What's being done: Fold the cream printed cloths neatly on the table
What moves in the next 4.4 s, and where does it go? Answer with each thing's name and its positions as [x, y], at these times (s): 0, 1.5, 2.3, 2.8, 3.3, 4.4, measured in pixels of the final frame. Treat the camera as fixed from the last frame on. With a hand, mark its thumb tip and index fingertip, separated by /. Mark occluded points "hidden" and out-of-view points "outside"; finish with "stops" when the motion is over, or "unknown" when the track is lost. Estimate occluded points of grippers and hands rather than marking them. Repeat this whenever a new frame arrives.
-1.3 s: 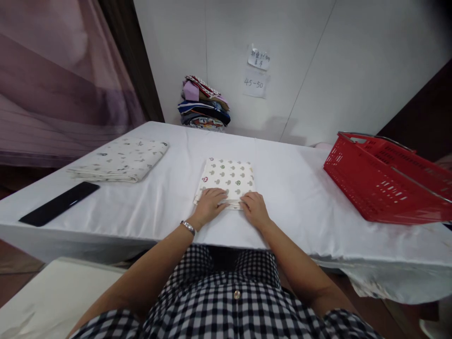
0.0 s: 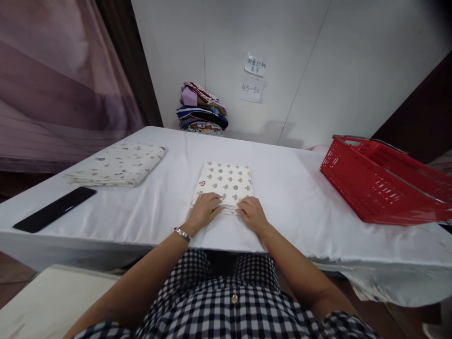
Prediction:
left hand: [222, 207]/[223, 202] [214, 208]/[216, 205] [194, 203]/[195, 204] [197, 197]/[197, 194] [213, 198]/[215, 189] [209, 186]/[209, 178]
right hand: [237, 209]/[236, 206] [230, 211]/[228, 207] [225, 212]/[221, 209] [218, 213]/[215, 207] [229, 196]/[226, 189] [241, 193]/[243, 185]

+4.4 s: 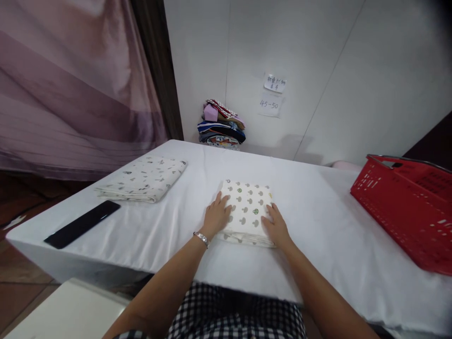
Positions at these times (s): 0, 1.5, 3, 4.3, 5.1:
cream mushroom-print cloth: [246, 211] [256, 201] stops
left hand: [230, 206]/[229, 197] [219, 193]/[224, 188] [217, 191]/[220, 188] [217, 191]/[221, 189] [216, 196]/[223, 191]
right hand: [263, 217]/[265, 207] [246, 229]/[240, 212] [246, 230]/[240, 214] [246, 230]/[239, 213] [250, 236]/[240, 214]

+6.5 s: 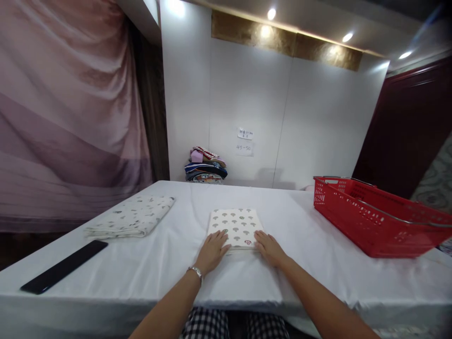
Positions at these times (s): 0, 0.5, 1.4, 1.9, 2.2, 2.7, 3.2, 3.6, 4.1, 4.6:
left hand: [229, 246]/[229, 236] [228, 244]/[230, 237] [230, 245]/[232, 240] [232, 246]/[234, 238] [232, 246]/[235, 240] [233, 248]/[235, 240] [225, 229]/[222, 224] [223, 232]/[222, 226] stops
right hand: [255, 244]/[252, 235] [256, 244]/[251, 243] [262, 247]/[254, 243] [254, 249]/[247, 241] [265, 232]/[261, 228] [258, 225]/[260, 219] [257, 221]/[259, 214] [259, 222]/[259, 213] [257, 218]/[260, 211] [258, 218]/[259, 211]

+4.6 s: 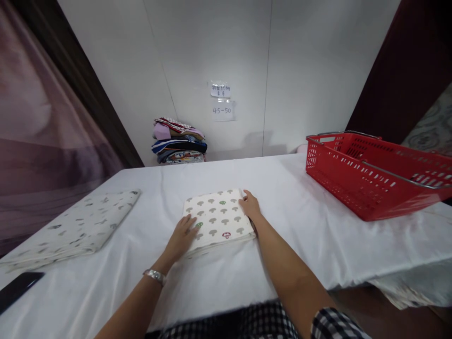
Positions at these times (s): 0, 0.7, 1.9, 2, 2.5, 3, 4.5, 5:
left hand: [195, 225]/[195, 217] [195, 215]/[190, 207] [195, 215]/[192, 208] [195, 215]/[192, 208] [195, 215]/[192, 208] [195, 214]/[191, 208] [199, 208]/[197, 200] [205, 210]/[205, 201]
right hand: [241, 200]/[242, 191] [239, 200]/[238, 195] [242, 198]/[242, 200] [242, 199]/[242, 201] [239, 197]/[239, 196] [239, 198]/[240, 196] [240, 197]/[242, 200] [244, 189]/[243, 194]

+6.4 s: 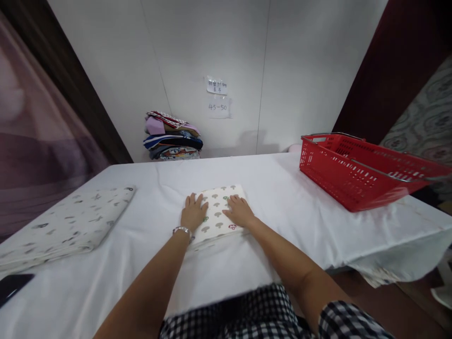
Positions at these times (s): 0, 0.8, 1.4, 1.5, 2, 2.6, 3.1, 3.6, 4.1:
right hand: [223, 209]/[223, 199] [230, 222]/[226, 217] [233, 230]/[228, 228] [233, 230]/[228, 227] [233, 236]/[228, 229] [232, 233]/[227, 228] [231, 231]/[226, 229] [230, 233]/[225, 227] [230, 229]/[224, 225]

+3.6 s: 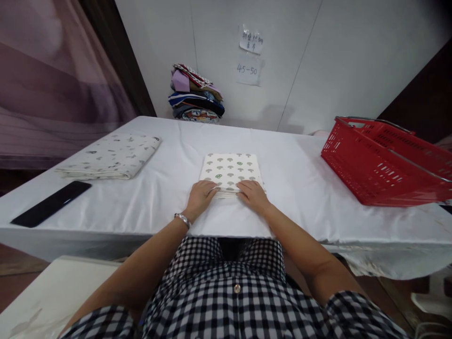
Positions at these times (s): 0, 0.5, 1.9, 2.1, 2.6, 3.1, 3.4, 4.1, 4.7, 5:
left hand: [218, 189]/[219, 188] [222, 195]/[226, 195] [239, 188]/[241, 190] [243, 190]/[244, 193] [242, 192]/[244, 193] [243, 192]/[245, 191] [238, 193]/[241, 191] [203, 197]/[203, 191] stops
right hand: [238, 192]/[235, 187] [239, 188]/[235, 185] [251, 187]/[244, 181] [251, 187]/[244, 182] [253, 193]/[243, 183] [249, 192]/[243, 183] stops

